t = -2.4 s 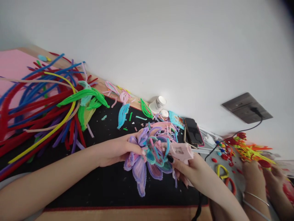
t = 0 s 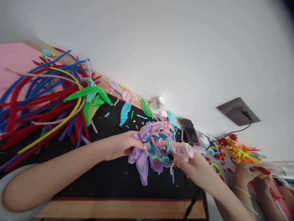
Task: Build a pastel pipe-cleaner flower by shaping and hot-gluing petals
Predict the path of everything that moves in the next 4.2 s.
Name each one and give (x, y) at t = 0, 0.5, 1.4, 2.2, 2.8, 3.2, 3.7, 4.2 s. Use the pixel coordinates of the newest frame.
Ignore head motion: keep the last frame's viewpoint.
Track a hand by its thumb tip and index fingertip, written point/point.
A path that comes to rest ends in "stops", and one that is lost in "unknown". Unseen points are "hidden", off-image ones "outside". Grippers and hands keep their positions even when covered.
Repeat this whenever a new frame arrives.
pink hot glue gun: (179, 150) (177, 150) (177, 151) (179, 151) (179, 151) (184, 152) (183, 151) (186, 154)
right hand: (172, 155)/(173, 161) (170, 154)/(166, 155) (171, 157)/(174, 163) (172, 154)/(176, 162) (172, 156)/(176, 162) (176, 158)/(185, 168) (174, 155)/(178, 162) (201, 147)/(182, 170)

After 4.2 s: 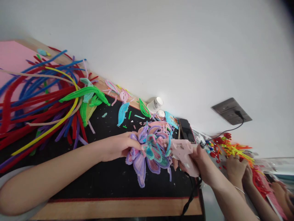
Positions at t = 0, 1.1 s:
left hand: (147, 151)/(145, 146) (147, 147)/(151, 140)
right hand: (196, 145)/(179, 168) (195, 144)/(176, 155)

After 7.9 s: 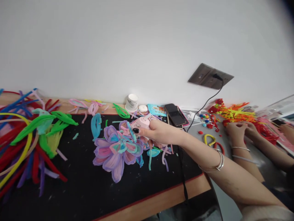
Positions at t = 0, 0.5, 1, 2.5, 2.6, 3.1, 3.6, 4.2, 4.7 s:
pink hot glue gun: (142, 125) (137, 126) (136, 125) (134, 126) (134, 126) (140, 126) (141, 127) stops
right hand: (133, 132)/(147, 142) (130, 134)/(149, 140) (132, 132)/(141, 137) (129, 130)/(144, 137) (128, 130)/(143, 137) (133, 131)/(150, 139) (134, 132)/(149, 140) (134, 133)/(147, 141) (136, 133)/(150, 140)

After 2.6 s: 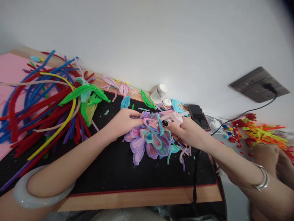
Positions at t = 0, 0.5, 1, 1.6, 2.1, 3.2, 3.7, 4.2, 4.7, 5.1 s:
pink hot glue gun: (171, 119) (176, 120) (177, 121) (177, 122) (179, 123) (179, 122) (177, 124) (175, 127) (180, 125) (177, 124)
left hand: (144, 123)/(148, 121) (147, 123)/(148, 122) (146, 134)/(148, 125) (145, 135)/(148, 125) (145, 134)/(148, 126) (146, 134)/(147, 125) (146, 135)/(149, 127) (146, 136)/(147, 129) stops
right hand: (165, 122)/(177, 132) (169, 124)/(184, 137) (169, 125)/(182, 138) (169, 126)/(181, 137) (173, 127)/(184, 138) (171, 127)/(182, 137) (171, 129)/(183, 136) (170, 131)/(182, 138) (173, 130)/(185, 138) (171, 129)/(184, 136)

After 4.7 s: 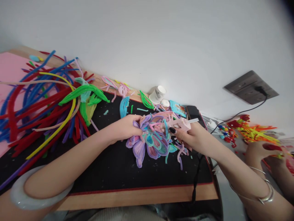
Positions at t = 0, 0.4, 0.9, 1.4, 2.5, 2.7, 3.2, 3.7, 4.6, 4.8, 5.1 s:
pastel pipe-cleaner flower: (147, 139) (148, 139) (147, 139) (147, 139) (148, 139) (148, 139) (148, 139) (150, 143) (155, 140) (155, 137) (156, 131)
pink hot glue gun: (178, 125) (175, 124) (177, 125) (174, 124) (174, 124) (172, 124) (254, 128) outside (229, 144) (228, 148) (228, 148)
left hand: (144, 135)/(146, 129) (145, 135)/(148, 129) (145, 135)/(147, 130) (146, 135)/(149, 129) (145, 135)/(147, 129) (145, 135)/(148, 129) (147, 136)/(149, 128) (153, 140)/(152, 126) (156, 137)/(155, 127) (155, 134)/(153, 126) (155, 128)/(153, 120)
right hand: (172, 129)/(183, 137) (169, 129)/(182, 135) (172, 129)/(183, 138) (168, 129)/(180, 136) (169, 129)/(180, 137) (166, 129)/(176, 136) (215, 121)/(201, 127) (258, 146)/(255, 148) (214, 146)/(218, 145) (220, 145)/(227, 145) (203, 134)/(199, 122)

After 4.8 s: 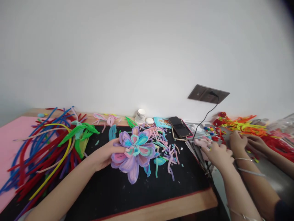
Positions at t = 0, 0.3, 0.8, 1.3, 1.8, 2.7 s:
pastel pipe-cleaner flower: (134, 152) (134, 147) (135, 146) (135, 147) stops
left hand: (131, 149)/(132, 143) (131, 145)/(132, 139) (134, 143)/(131, 136) (135, 145)/(131, 137) (134, 145)/(133, 137) (136, 144)/(135, 137)
right hand: (203, 145)/(211, 143) (170, 140)/(170, 131) (142, 140)/(142, 135) (140, 144)/(141, 138) stops

